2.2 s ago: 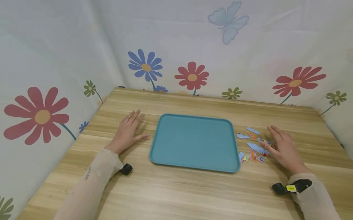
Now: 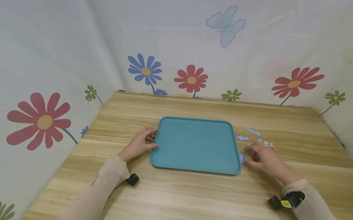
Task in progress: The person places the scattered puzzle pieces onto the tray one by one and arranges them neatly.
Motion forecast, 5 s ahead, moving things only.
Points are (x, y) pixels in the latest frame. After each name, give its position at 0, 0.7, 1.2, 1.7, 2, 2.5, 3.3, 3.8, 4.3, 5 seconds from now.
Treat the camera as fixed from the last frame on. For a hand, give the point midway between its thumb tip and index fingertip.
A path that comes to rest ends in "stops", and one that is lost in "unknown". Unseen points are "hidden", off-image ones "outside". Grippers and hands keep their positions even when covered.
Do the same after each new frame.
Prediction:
blue puzzle piece with yellow and red pattern: (243, 159) (244, 159) (244, 159) (245, 159) (247, 155) (241, 142) (218, 127) (201, 129) (190, 131) (182, 134)
right hand: (238, 155) (237, 157) (237, 157) (238, 158) (240, 154) (234, 143) (212, 128) (196, 129) (184, 131) (177, 133)

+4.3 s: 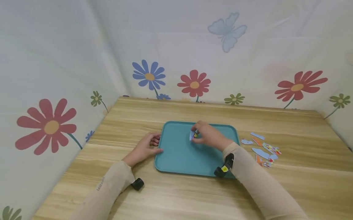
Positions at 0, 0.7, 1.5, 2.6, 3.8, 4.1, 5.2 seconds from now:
blue puzzle piece with yellow and red pattern: (194, 135) (186, 138) stops
right hand: (188, 135) (180, 136) (180, 137) (196, 131) (228, 133) (232, 135) (238, 140)

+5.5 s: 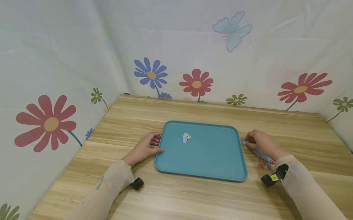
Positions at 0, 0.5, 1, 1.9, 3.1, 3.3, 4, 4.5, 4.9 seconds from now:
small light blue puzzle piece: (246, 143) (247, 142) (248, 139) (237, 131) (214, 133) (209, 135) (200, 137) (196, 137) (196, 138)
right hand: (239, 142) (240, 142) (243, 139) (232, 132) (209, 133) (204, 135) (196, 136) (192, 137) (192, 138)

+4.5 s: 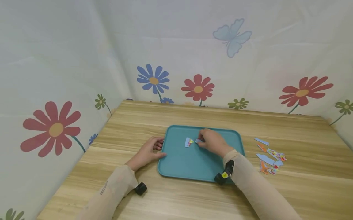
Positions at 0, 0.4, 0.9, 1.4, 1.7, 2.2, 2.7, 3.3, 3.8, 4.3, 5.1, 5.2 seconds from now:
right hand: (195, 141) (194, 142) (195, 139) (199, 136) (202, 136) (216, 137) (232, 142) (244, 150) (249, 157) (254, 161) stops

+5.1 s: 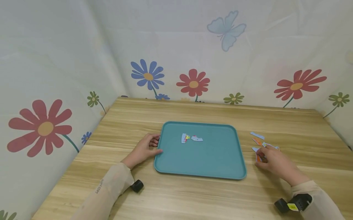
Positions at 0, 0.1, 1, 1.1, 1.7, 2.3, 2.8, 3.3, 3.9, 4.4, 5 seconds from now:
orange puzzle piece: (259, 158) (259, 158) (259, 154) (258, 153) (249, 142) (233, 139) (220, 139) (212, 139) (208, 141) stops
right hand: (251, 158) (251, 159) (251, 155) (251, 153) (242, 143) (227, 139) (214, 139) (206, 139) (201, 140) (201, 141) (202, 139)

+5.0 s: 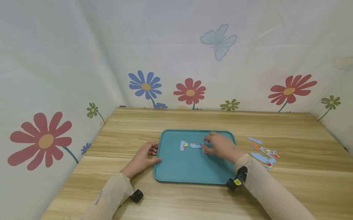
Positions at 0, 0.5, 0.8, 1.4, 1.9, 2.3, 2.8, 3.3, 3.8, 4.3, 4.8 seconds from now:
right hand: (200, 144) (206, 141) (210, 139) (223, 140) (232, 143) (239, 148) (245, 152) (250, 154) stops

